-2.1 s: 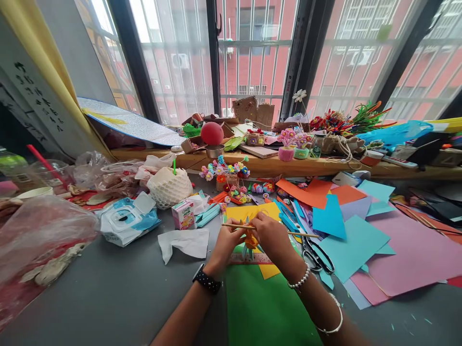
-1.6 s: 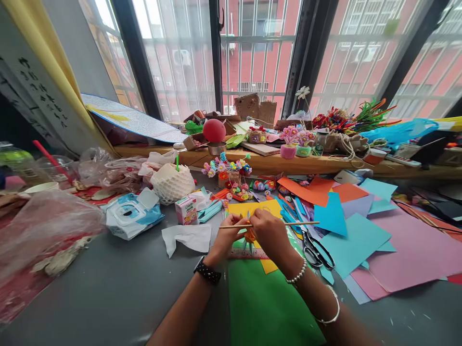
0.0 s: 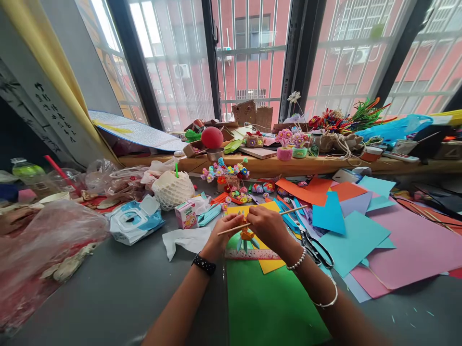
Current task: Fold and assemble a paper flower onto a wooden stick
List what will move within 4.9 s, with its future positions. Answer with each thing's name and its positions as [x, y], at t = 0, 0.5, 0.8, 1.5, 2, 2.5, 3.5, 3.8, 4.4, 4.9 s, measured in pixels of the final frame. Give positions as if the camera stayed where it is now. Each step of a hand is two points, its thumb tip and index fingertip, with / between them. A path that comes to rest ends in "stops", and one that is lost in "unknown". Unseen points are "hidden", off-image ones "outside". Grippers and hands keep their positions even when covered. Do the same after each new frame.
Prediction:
orange and blue paper flower: [246, 235] [250, 229] [253, 237] [251, 236] [257, 232] [259, 233] [266, 244] [266, 242] [261, 244] [256, 244]
thin wooden stick: [261, 220] [262, 215] [264, 217] [268, 218] [269, 223] [271, 223] [271, 223] [272, 222] [270, 226] [267, 226]
left hand: [245, 218]/[243, 219] [246, 218]/[240, 219] [249, 221]/[248, 220] [250, 222]/[244, 222] [250, 224]/[249, 223] [254, 227]/[247, 227] [260, 234]/[256, 231] [259, 232]/[256, 230] [257, 232]/[251, 231] [251, 234]/[250, 232]
right hand: [250, 221]/[249, 225] [252, 219]/[253, 216] [254, 223]/[252, 216] [255, 222]/[256, 222] [257, 222]/[255, 221] [258, 222]/[256, 219] [261, 227]/[260, 232] [262, 228]/[260, 229] [257, 227]/[258, 227] [256, 231]/[257, 232]

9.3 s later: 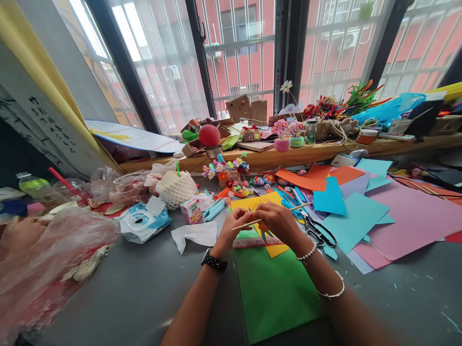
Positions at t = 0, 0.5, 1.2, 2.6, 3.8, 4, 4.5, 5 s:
orange and blue paper flower: [261, 225] [253, 208] [255, 202] [251, 205] [256, 205] stops
left hand: [255, 213]/[251, 217] [250, 209]/[245, 212] [254, 215]/[251, 206] [257, 215]/[238, 195] [261, 215]/[253, 205] [261, 216]/[253, 207] [261, 217]/[252, 211] [261, 218]/[254, 212]
right hand: [257, 220]/[254, 219] [258, 210]/[257, 206] [258, 210]/[256, 211] [260, 212]/[255, 211] [260, 210]/[260, 214] stops

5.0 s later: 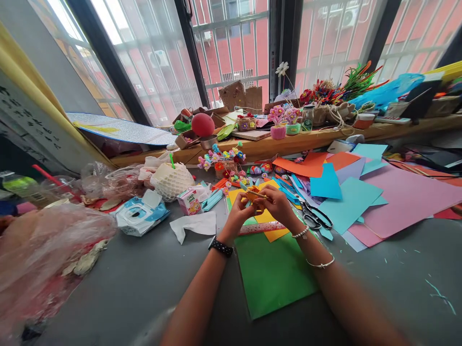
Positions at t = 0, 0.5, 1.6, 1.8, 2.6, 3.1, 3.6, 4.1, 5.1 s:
thin wooden stick: [270, 199] [270, 196] [268, 201] [271, 202] [271, 204] [275, 205] [279, 205] [270, 205] [271, 205]
left hand: [258, 205]/[251, 199] [256, 203]/[248, 197] [254, 201]/[252, 200] [256, 204]/[251, 204] [255, 204]/[255, 203] [255, 204]/[255, 203] [254, 205]/[253, 204] [254, 205]/[255, 205] [250, 197]/[255, 204]

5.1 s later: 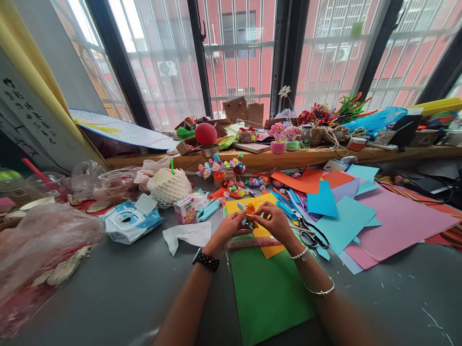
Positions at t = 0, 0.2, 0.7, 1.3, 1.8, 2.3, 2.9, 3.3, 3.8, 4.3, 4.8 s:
orange and blue paper flower: [248, 212] [249, 211] [250, 210] [250, 208] [250, 209] [249, 210] [248, 211] [248, 211] [249, 210] [249, 212] [252, 222]
thin wooden stick: [270, 219] [271, 219] [271, 220] [272, 219] [270, 217] [273, 206] [268, 213] [267, 215] [268, 212] [268, 212] [273, 212]
left hand: [249, 209]/[253, 216] [249, 209]/[254, 215] [251, 209]/[254, 219] [258, 221]/[257, 214] [258, 224]/[256, 213] [257, 220]/[254, 214] [253, 216]/[251, 214] [255, 216]/[252, 212] [257, 221]/[252, 204] [255, 217]/[249, 210] [257, 217]/[252, 226]
right hand: [250, 216]/[253, 218] [251, 214]/[256, 220] [250, 216]/[258, 218] [252, 214]/[267, 220] [251, 216]/[266, 219] [257, 206]/[268, 213] [251, 220]/[257, 218] [255, 221]/[258, 221] [258, 210]/[263, 220] [257, 209]/[263, 221] [261, 207]/[267, 216]

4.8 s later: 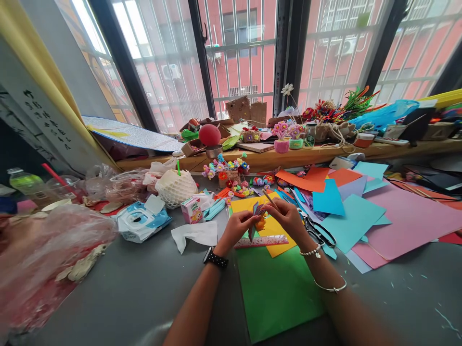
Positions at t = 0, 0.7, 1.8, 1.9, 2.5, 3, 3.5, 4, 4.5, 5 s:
orange and blue paper flower: [257, 221] [260, 224] [259, 222] [258, 222] [257, 224] [256, 226] [254, 232] [256, 234] stops
thin wooden stick: [278, 210] [273, 209] [276, 207] [275, 207] [272, 210] [272, 212] [271, 212] [272, 215] stops
left hand: [262, 216]/[258, 225] [264, 219]/[263, 213] [263, 216]/[256, 207] [262, 215]/[254, 207] [261, 217]/[255, 211] [260, 219]/[255, 212] [260, 222]/[256, 215] [259, 220]/[256, 217] stops
right hand: [266, 206]/[272, 215] [259, 209]/[260, 212] [261, 208]/[269, 212] [261, 209]/[268, 212] [259, 211]/[263, 209] [258, 214]/[263, 210] [259, 216]/[264, 215] [258, 220]/[262, 219] stops

